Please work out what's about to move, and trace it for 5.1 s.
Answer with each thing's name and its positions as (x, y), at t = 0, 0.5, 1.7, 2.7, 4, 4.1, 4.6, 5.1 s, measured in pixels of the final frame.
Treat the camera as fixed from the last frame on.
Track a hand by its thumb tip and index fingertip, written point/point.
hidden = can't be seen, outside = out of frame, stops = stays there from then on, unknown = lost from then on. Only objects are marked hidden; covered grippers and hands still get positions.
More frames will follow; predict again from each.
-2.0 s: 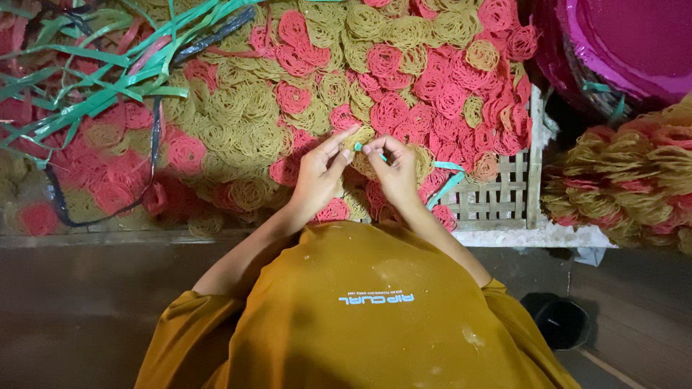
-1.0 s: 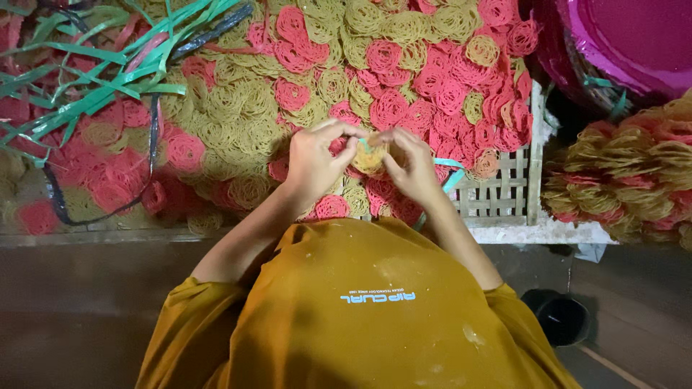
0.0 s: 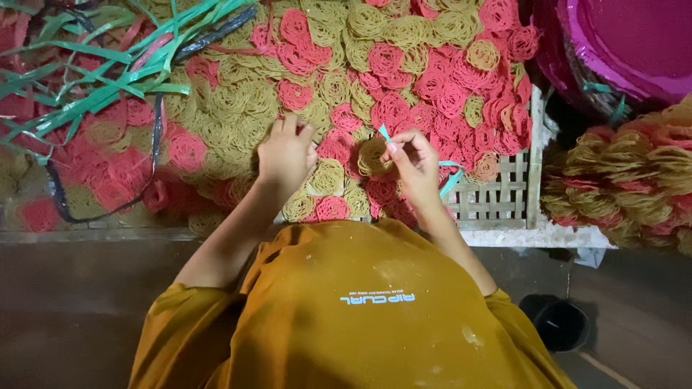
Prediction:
green plastic string with threaded crackers: (375, 157) (375, 157) (372, 158) (375, 156) (388, 162) (388, 163) (388, 164) (366, 166)
yellow noodle cracker: hidden (334, 116) (368, 149) (371, 155) hidden hidden hidden hidden
yellow noodle cracker: hidden hidden hidden hidden (343, 133) (343, 133) (347, 130) (351, 147)
left hand: (305, 149)/(308, 132) (314, 118)/(315, 120) (349, 156)/(352, 139) (270, 109)/(276, 80) (326, 139)/(335, 117) (326, 140)/(335, 116) (334, 152)/(350, 124) (341, 146)/(348, 134)
right hand: (391, 146)/(390, 146) (370, 145)/(371, 146) (377, 144)/(375, 133) (385, 144)/(382, 141) (348, 147)/(347, 138) (347, 146)/(348, 139) (349, 144)/(354, 142) (351, 144)/(355, 143)

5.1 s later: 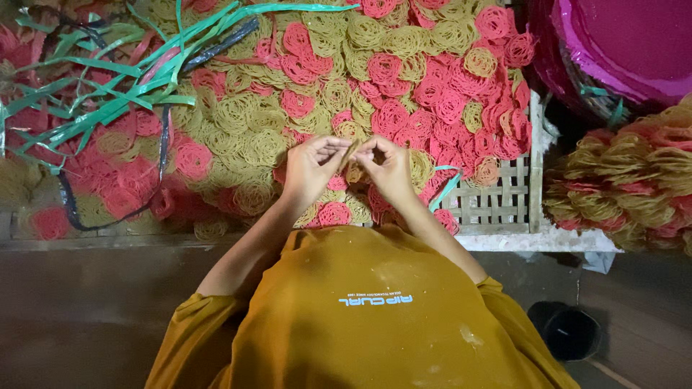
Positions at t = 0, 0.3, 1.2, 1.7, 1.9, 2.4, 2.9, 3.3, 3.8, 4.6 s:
green plastic string with threaded crackers: (368, 172) (369, 162) (372, 160) (369, 164) (369, 165) (367, 165) (366, 165) (366, 161) (386, 169) (387, 169)
yellow noodle cracker: hidden hidden (350, 131) (360, 139) (361, 141) (363, 150) (364, 163) (364, 160) hidden hidden
yellow noodle cracker: hidden hidden hidden hidden hidden hidden hidden hidden (326, 137) (342, 147)
left hand: (343, 152)/(349, 141) (351, 147)/(356, 137) (339, 125)/(347, 118) (347, 145)/(353, 131) (347, 144)/(360, 131) (347, 145)/(356, 140) (358, 152)/(368, 149) (269, 121)/(266, 105) (316, 137)/(321, 125) (328, 146)/(344, 132)
right hand: (352, 151)/(357, 149) (384, 146)/(379, 131) (374, 145)/(377, 145) (366, 146)/(371, 147) (368, 145)/(375, 147) (373, 150)/(374, 143) (371, 154)/(368, 146) (376, 151)/(375, 150) (349, 150)/(351, 146) (356, 145)/(359, 150)

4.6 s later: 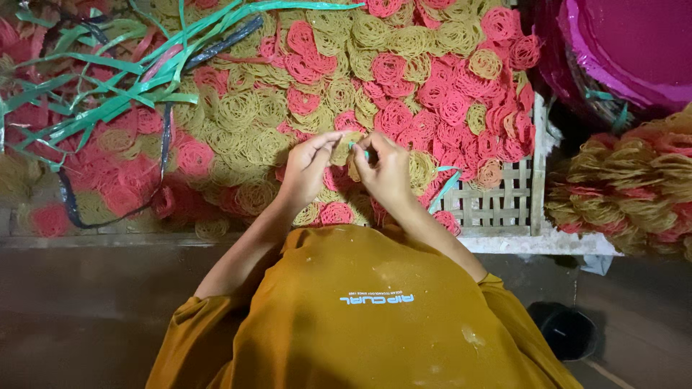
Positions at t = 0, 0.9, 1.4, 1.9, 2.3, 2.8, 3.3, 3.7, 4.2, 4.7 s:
green plastic string with threaded crackers: (389, 170) (389, 170) (388, 170) (388, 170) (388, 170) (387, 170) (387, 170) (383, 170) (368, 164) (393, 160)
yellow noodle cracker: (345, 147) (347, 140) (349, 144) (352, 145) (352, 146) (353, 146) (357, 146) (357, 154) (362, 160) (390, 157)
left hand: (331, 146)/(347, 133) (340, 149)/(344, 126) (344, 154)/(349, 131) (345, 152)/(347, 130) (345, 153)/(348, 130) (344, 154)/(347, 130) (348, 158)/(352, 134) (340, 158)/(354, 142) (343, 143)/(352, 138) (346, 175)/(347, 138)
right hand: (358, 146)/(361, 151) (361, 149)/(365, 149) (360, 148)/(367, 146) (356, 151)/(364, 148) (356, 154)/(362, 151) (355, 154)/(361, 151) (356, 152)/(359, 147) (360, 152)/(364, 130) (384, 161)/(373, 149) (417, 135)/(412, 135)

